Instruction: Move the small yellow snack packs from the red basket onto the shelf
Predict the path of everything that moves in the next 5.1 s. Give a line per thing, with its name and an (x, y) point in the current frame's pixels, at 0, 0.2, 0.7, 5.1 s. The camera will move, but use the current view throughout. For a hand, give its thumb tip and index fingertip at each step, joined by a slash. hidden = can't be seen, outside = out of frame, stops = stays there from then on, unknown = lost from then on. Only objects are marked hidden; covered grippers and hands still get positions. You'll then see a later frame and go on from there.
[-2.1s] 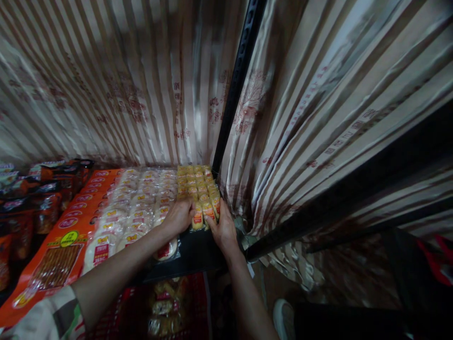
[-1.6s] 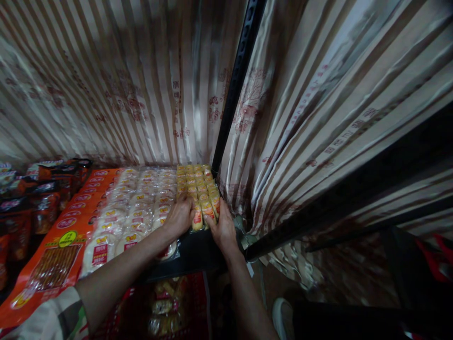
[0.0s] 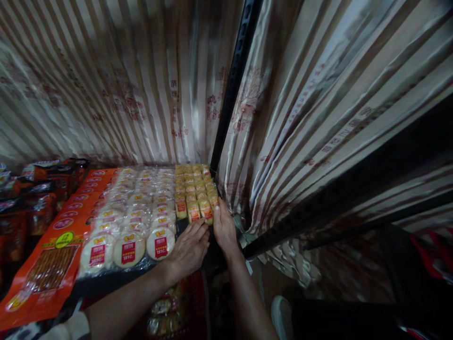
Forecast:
left hand: (207, 242)/(211, 233) (207, 243)/(211, 234) (208, 245)/(211, 232) (120, 315)/(123, 311)
right hand: (218, 207)/(217, 198) (216, 207)/(218, 197) (216, 207)/(219, 197) (143, 336)/(140, 307)

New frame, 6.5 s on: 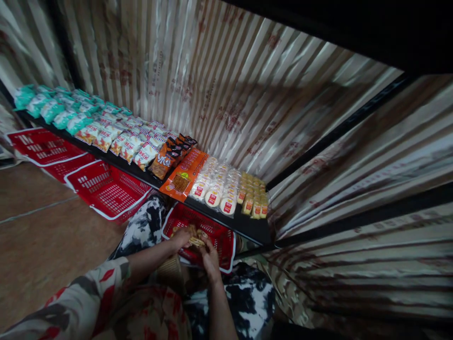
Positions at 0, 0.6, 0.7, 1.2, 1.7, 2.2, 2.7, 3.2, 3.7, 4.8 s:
small yellow snack pack: (196, 242) (205, 242) (206, 241) (208, 231) (219, 229) (224, 234) (221, 234) (223, 228) (221, 230) (242, 226)
right hand: (200, 245)/(199, 237) (207, 245)/(208, 237) (207, 246)/(208, 237) (212, 236)/(209, 231) (226, 232)/(220, 231) (232, 228)/(229, 226) (229, 228)/(223, 232) (231, 229)/(227, 228) (218, 231)/(221, 221) (242, 230)/(243, 228)

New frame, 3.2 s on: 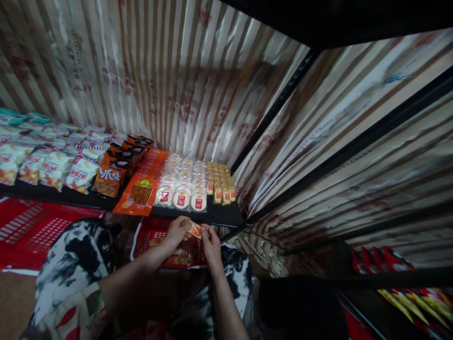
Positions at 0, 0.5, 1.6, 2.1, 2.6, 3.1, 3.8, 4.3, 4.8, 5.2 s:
small yellow snack pack: (195, 230) (193, 232) (214, 218) (218, 210) (215, 201) (218, 199) (216, 193) stops
right hand: (202, 228)/(200, 226) (190, 235)/(192, 222) (214, 223)/(216, 220) (219, 216)/(220, 213) (215, 205)/(219, 201) (216, 203)/(219, 198) (219, 197)/(219, 192) stops

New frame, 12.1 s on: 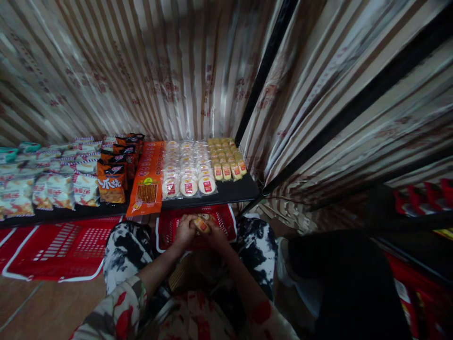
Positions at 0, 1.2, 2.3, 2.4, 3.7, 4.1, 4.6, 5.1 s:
small yellow snack pack: (202, 225) (222, 208) (225, 184) (226, 184) (223, 176) stops
left hand: (192, 223)/(198, 220) (214, 211)/(221, 207) (222, 193)/(228, 189) (222, 191)/(228, 188) (225, 188)/(226, 180) stops
right hand: (202, 231)/(202, 222) (220, 213)/(220, 206) (224, 190)/(228, 183) (224, 189)/(228, 181) (225, 188)/(226, 179) stops

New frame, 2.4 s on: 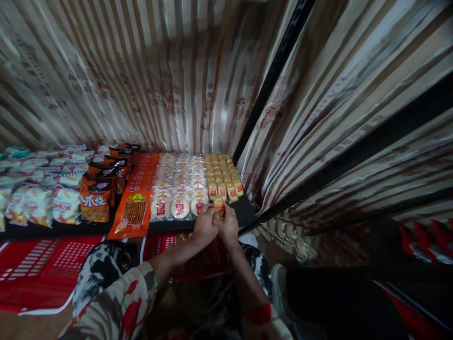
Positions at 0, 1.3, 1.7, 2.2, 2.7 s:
small yellow snack pack: (219, 207) (217, 198) stops
left hand: (214, 217)/(221, 212) (218, 212)/(220, 202) stops

